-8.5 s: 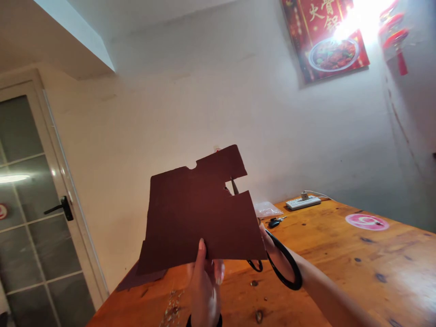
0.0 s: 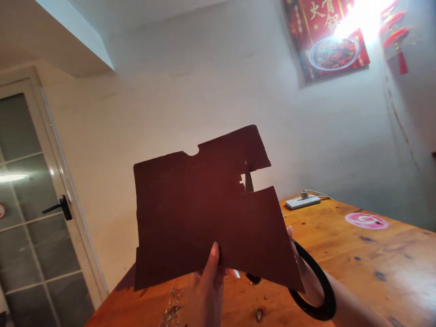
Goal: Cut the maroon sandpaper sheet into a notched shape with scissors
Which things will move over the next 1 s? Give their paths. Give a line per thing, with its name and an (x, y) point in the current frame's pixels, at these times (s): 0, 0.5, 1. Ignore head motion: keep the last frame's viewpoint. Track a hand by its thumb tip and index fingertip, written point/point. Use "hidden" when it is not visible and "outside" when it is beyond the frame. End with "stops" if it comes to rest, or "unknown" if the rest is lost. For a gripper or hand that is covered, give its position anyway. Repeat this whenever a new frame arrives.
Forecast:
notched maroon sandpaper sheet: (204, 211) (201, 216) (194, 213)
left hand: (216, 244)/(208, 240) (216, 246)/(207, 239) (208, 246)/(205, 256)

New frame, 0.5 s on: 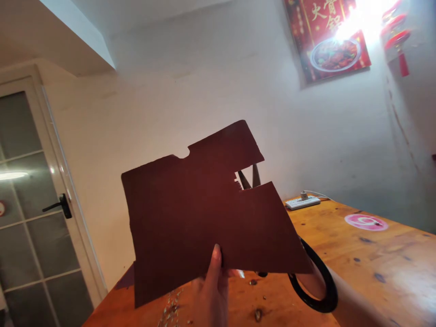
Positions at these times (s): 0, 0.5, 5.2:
left hand: (216, 246)/(207, 239) (207, 246)/(205, 256) (210, 242)/(205, 248)

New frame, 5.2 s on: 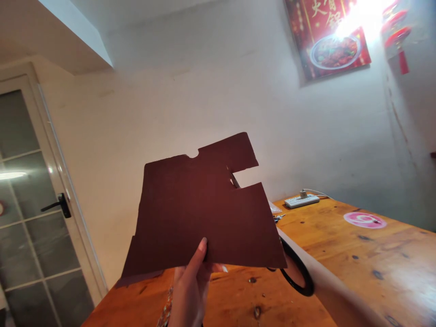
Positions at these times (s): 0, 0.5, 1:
left hand: (209, 240)/(204, 246) (199, 242)/(194, 245) (209, 239)/(210, 245)

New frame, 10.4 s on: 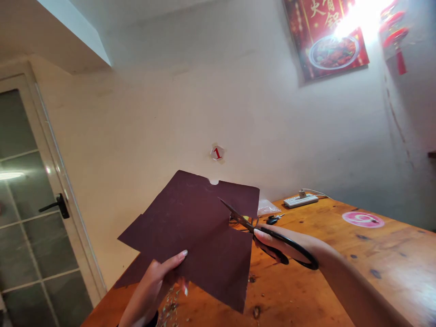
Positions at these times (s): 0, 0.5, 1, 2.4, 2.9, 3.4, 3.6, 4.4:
notched maroon sandpaper sheet: (200, 230) (196, 232) (193, 234) hidden (232, 223) (228, 222) (230, 223) (235, 252)
large black-handled scissors: (253, 231) (253, 232) (250, 234) (282, 201) (296, 198) (292, 200) (295, 199) (293, 193)
left hand: (186, 252)/(186, 271) (182, 258)/(184, 269) (183, 256)/(173, 275) unknown
right hand: (252, 232)/(265, 248) (250, 236)/(266, 248) (247, 242)/(265, 250) (251, 209)/(255, 212) (258, 201)/(259, 206) (257, 202)/(258, 203) (257, 202)/(259, 204) (262, 200)/(270, 203)

